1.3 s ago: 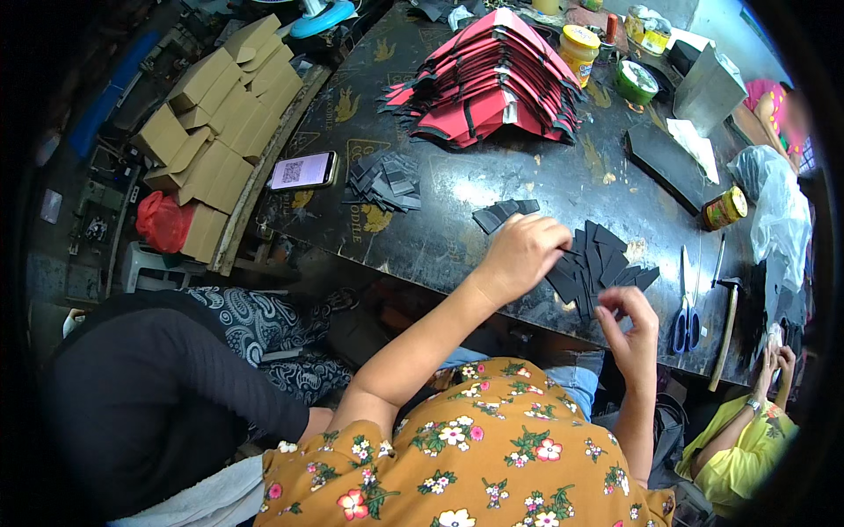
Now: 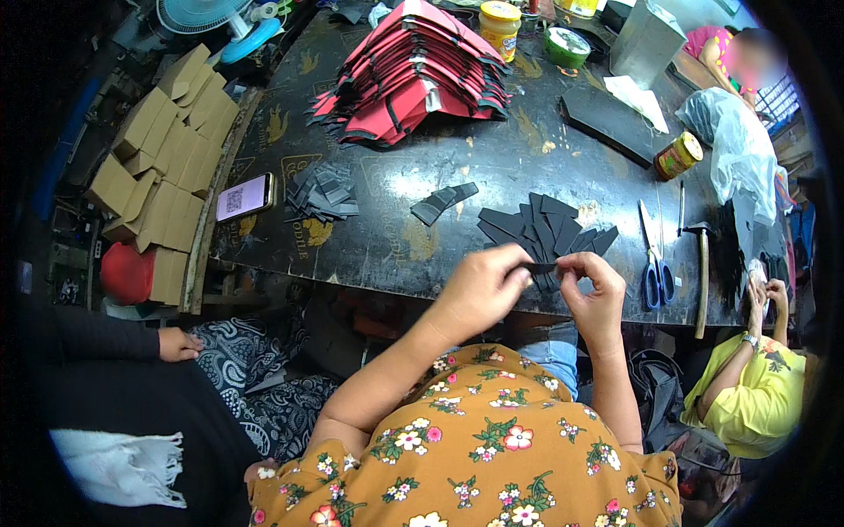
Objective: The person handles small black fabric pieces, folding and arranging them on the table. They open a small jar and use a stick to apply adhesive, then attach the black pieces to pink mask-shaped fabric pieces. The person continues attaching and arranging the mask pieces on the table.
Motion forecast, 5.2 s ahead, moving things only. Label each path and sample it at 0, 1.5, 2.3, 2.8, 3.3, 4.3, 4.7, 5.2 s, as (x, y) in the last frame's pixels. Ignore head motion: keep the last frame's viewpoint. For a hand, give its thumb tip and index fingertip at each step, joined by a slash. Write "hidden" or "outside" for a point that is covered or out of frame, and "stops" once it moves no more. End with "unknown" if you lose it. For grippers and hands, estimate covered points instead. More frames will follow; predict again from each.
small black fabric piece: (541, 269) (534, 275) (427, 200) hidden hidden hidden hidden hidden
small black fabric piece: hidden hidden hidden (564, 219) (552, 248) hidden hidden hidden
small black fabric piece: (603, 241) (603, 241) (603, 241) (603, 241) (603, 241) (608, 255) (569, 250) (485, 209)
left hand: (523, 273)/(527, 266) (531, 288)/(531, 270) (434, 203)/(430, 185) (536, 241)/(545, 214) (554, 262)/(553, 239) (491, 215)/(493, 189) (561, 261)/(566, 245) (488, 221)/(495, 205)
right hand: (570, 272)/(566, 261) (548, 278)/(549, 262) (601, 273)/(597, 263) (590, 232)/(588, 217) (566, 253)/(570, 229) (623, 251)/(622, 239) (589, 258)/(589, 240) (628, 256)/(627, 246)

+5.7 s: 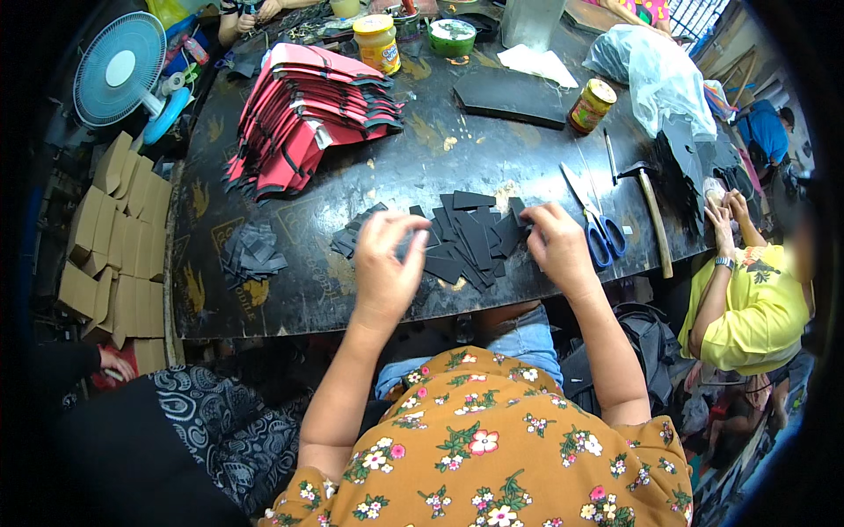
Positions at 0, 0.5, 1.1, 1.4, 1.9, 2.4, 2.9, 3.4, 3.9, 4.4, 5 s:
small black fabric piece: (518, 213) (504, 227) (501, 258) (383, 217) hidden hidden hidden hidden hidden hidden hidden
small black fabric piece: hidden hidden hidden (512, 237) (514, 244) (492, 254) (494, 279) (367, 226) hidden hidden hidden
small black fabric piece: hidden hidden (506, 221) (506, 221) (506, 221) (506, 221) (506, 221) (506, 221) (493, 237) (481, 254) (363, 221)
left hand: (420, 236)/(422, 225) (487, 239)/(487, 237) (490, 274)/(493, 259) (378, 230)/(376, 219) (446, 244)/(454, 230) (486, 259)/(484, 240) (499, 284)/(502, 252) (372, 226)/(373, 214) (486, 256)/(489, 235) (484, 270)/(482, 252) (368, 227)/(360, 208)
right hand: (534, 227)/(528, 211) (505, 248)/(508, 240) (517, 251)/(514, 239) (564, 226)/(559, 214) (528, 246)/(522, 233) (515, 255)/(508, 239) (511, 280)/(503, 262) (523, 230)/(512, 216) (516, 246)/(510, 234) (492, 257)/(487, 239) (501, 209)/(490, 194)

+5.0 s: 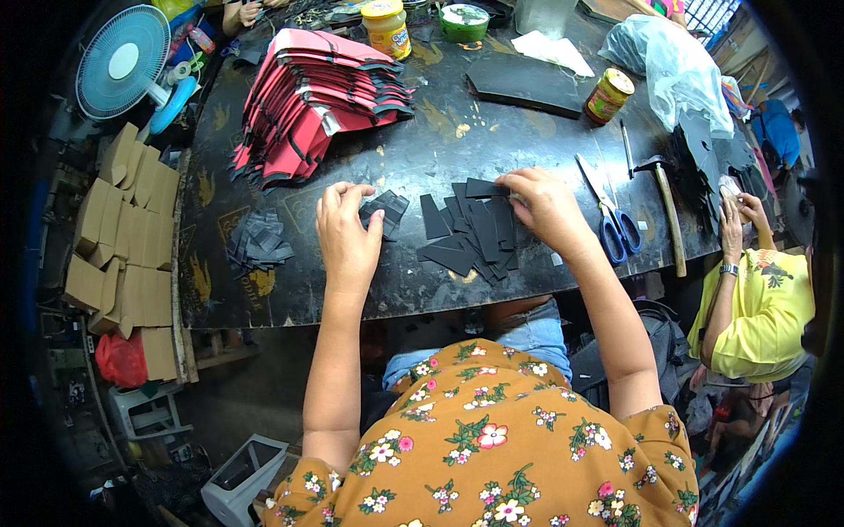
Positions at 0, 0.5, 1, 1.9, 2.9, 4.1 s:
small black fabric piece: (487, 188) (484, 213) (485, 233) hidden hidden hidden
small black fabric piece: hidden hidden hidden (499, 248) (497, 238) (386, 208)
left hand: (377, 216)/(369, 196) (482, 226)/(481, 192) (492, 238)/(490, 220) (402, 220)/(400, 192) (501, 245)/(499, 230) (402, 229)/(389, 198)
right hand: (514, 200)/(503, 184) (508, 215)/(495, 204) (504, 227)/(501, 212) (499, 261)/(492, 239) (512, 232)/(507, 217) (515, 239)/(520, 204)

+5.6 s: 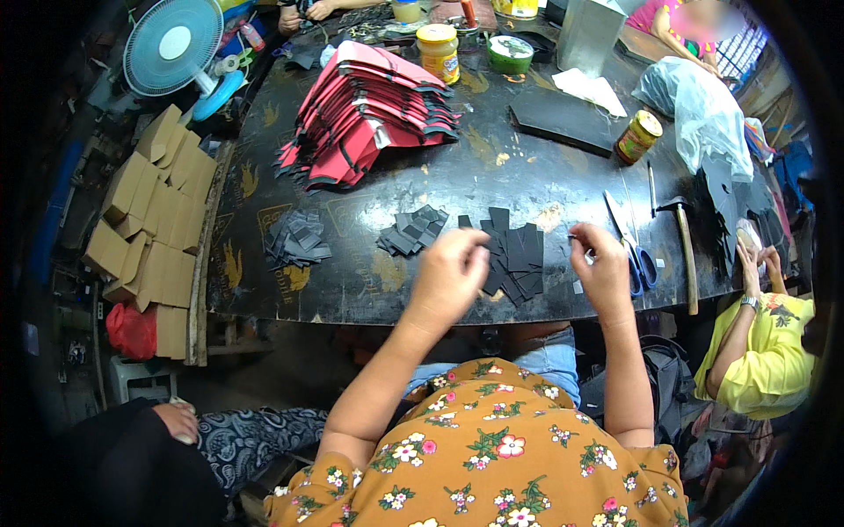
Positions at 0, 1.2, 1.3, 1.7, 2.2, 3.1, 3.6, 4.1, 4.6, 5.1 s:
small black fabric piece: (531, 245) (525, 241) (522, 247) (516, 266) (417, 222) hidden hidden hidden hidden hidden
small black fabric piece: hidden hidden hidden hidden (534, 243) (527, 245) (524, 272) (419, 225) hidden hidden
left hand: (483, 249)/(482, 238) (516, 257)/(518, 251) (515, 256)/(517, 247) (522, 271)/(520, 259) (426, 227)/(420, 211) (519, 258)/(521, 250) (523, 278)/(528, 267) (426, 230)/(420, 210) (493, 254)/(498, 235) (516, 264)/(522, 230)
right hand: (575, 246)/(573, 238) (550, 254)/(550, 231) (542, 258)/(541, 235) (533, 263)/(531, 250) (564, 245)/(561, 227) (558, 248)/(554, 233) (541, 268)/(540, 258) (567, 257)/(568, 246) (541, 262)/(542, 246) (553, 249)/(547, 236)

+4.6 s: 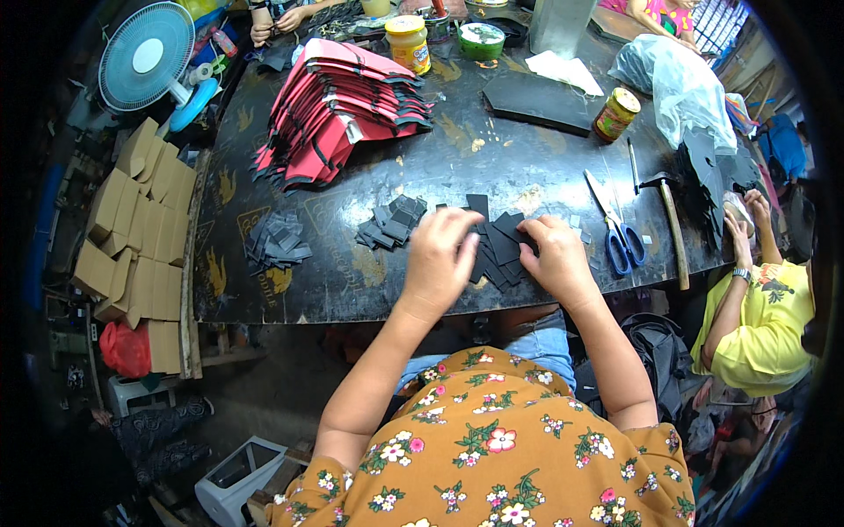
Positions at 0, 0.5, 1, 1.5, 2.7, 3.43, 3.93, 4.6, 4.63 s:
small black fabric piece: (518, 231) (517, 222) (502, 238) (395, 220) hidden hidden hidden hidden hidden
left hand: (474, 241)/(478, 221) (498, 249)/(502, 214) (504, 250)/(503, 236) (397, 226)/(394, 210) (516, 255)/(516, 215) (495, 248)/(501, 231) (403, 219)/(400, 195) (502, 241)/(498, 221) (500, 241)/(497, 223)
right hand: (525, 246)/(524, 230) (535, 232)/(528, 219) (516, 239)/(514, 223) (588, 236)/(583, 227) (539, 239)/(530, 226) (537, 237)/(536, 228) (523, 246)/(528, 234) (515, 242)/(515, 233) (513, 242)/(513, 231)

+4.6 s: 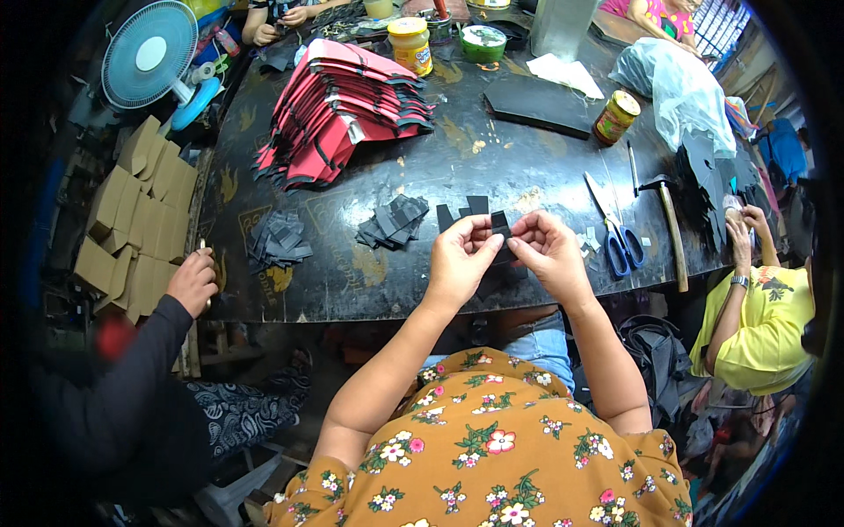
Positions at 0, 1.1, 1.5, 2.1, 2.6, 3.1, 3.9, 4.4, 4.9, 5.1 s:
small black fabric piece: (500, 227) (385, 212) hidden hidden hidden hidden hidden hidden hidden hidden
small black fabric piece: hidden hidden (489, 265) (501, 241) (506, 247) hidden hidden hidden hidden hidden
left hand: (499, 237)/(497, 220) (393, 208)/(388, 197) (481, 265)/(483, 251) (497, 253)/(500, 235) (510, 257)/(510, 241) (487, 254)/(491, 237) (496, 283)/(513, 262) (506, 285)/(522, 265) (508, 281)/(520, 249) (516, 262)/(526, 243)
right hand: (512, 238)/(512, 227) (555, 239)/(547, 228) (506, 275)/(503, 259) (524, 244)/(521, 227) (524, 248)/(520, 231) (544, 232)/(540, 222) (577, 234)/(574, 230) (557, 254)/(561, 243) (532, 276)/(530, 260) (542, 255)/(542, 243)

